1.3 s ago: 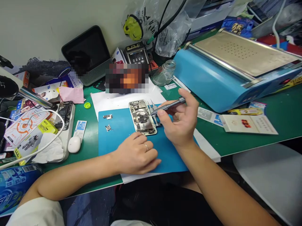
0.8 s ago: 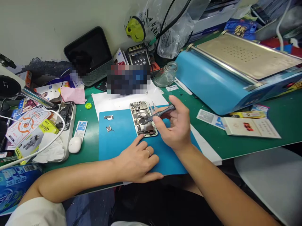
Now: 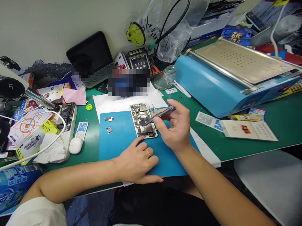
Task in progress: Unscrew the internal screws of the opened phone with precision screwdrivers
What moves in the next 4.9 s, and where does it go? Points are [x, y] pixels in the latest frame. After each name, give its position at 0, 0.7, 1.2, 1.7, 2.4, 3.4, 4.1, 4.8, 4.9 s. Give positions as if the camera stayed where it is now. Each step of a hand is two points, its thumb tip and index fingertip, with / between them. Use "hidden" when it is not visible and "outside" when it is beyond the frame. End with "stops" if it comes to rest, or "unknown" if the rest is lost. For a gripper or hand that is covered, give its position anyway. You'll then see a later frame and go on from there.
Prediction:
dark gray precision screwdriver: [160, 114] [162, 113] [159, 116] [158, 117] [150, 123] [146, 127] [143, 127] stops
right hand: [155, 118]/[166, 100] [155, 119]/[167, 100] [153, 120]/[163, 102] [153, 121]/[162, 102] [146, 127]/[148, 114] [142, 129]/[142, 118] [145, 129]/[143, 119] [147, 128]/[141, 118] [147, 127]/[141, 118]

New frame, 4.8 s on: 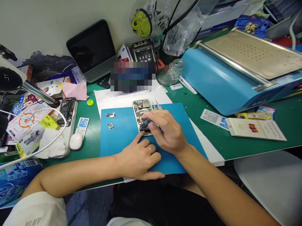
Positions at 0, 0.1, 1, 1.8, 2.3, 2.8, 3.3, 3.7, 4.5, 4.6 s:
dark gray precision screwdriver: [145, 124] [146, 124] [145, 125] [145, 125] [146, 124] [145, 124] [145, 124] [145, 124] [160, 115] [162, 114]
right hand: [150, 125]/[145, 114] [150, 124]/[145, 114] [146, 126]/[143, 118] [145, 127]/[142, 117] [148, 124]/[142, 114] [147, 125]/[142, 115] [144, 125]/[141, 115] [144, 127]/[144, 115] [154, 120]/[166, 102] [155, 118]/[168, 99]

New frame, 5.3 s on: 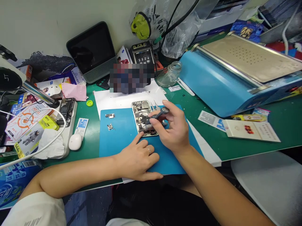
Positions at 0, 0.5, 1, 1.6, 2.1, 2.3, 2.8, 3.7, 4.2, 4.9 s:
dark gray precision screwdriver: [157, 115] [159, 114] [163, 112] [177, 107] [172, 110] [169, 112] [165, 110] stops
right hand: [151, 120]/[162, 100] [152, 119]/[161, 100] [156, 118]/[166, 100] [171, 107]/[175, 105] [168, 109]/[162, 107] [165, 110]/[157, 110] [163, 112]/[158, 109] [162, 110]/[159, 106] stops

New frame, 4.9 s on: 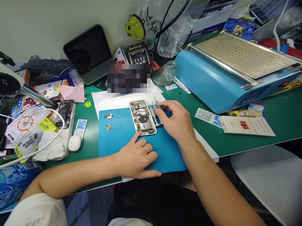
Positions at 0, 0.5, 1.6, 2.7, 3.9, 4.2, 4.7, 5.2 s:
silver precision screwdriver: [157, 112] [157, 112] [157, 112] [157, 112] [177, 128] [179, 127] [181, 125] [165, 117]
right hand: [158, 109]/[155, 105] [160, 110]/[154, 107] [162, 109]/[155, 107] [160, 126]/[155, 121] [180, 132]/[176, 125] [182, 131]/[176, 122] [177, 128]/[175, 122] [169, 122]/[166, 118]

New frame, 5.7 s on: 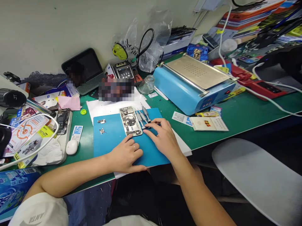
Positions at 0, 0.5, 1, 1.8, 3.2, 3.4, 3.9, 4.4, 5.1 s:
silver precision screwdriver: [140, 119] [151, 129] [141, 141] [141, 144] [141, 130] [144, 129] [169, 126] [161, 127] [158, 128]
left hand: [147, 171]/[137, 158] [148, 171]/[137, 157] [148, 171]/[138, 157] [148, 170]/[139, 156] [149, 166]/[141, 157] [146, 164]/[134, 163] [136, 134]/[134, 130] [135, 133]/[135, 134] [136, 133]/[135, 134]
right hand: [145, 128]/[144, 126] [157, 130]/[156, 129] [147, 133]/[141, 132] [152, 144]/[145, 144] [131, 132]/[129, 126] [134, 132]/[136, 124] [154, 124]/[163, 113] [152, 124]/[159, 114] [152, 125]/[160, 115]

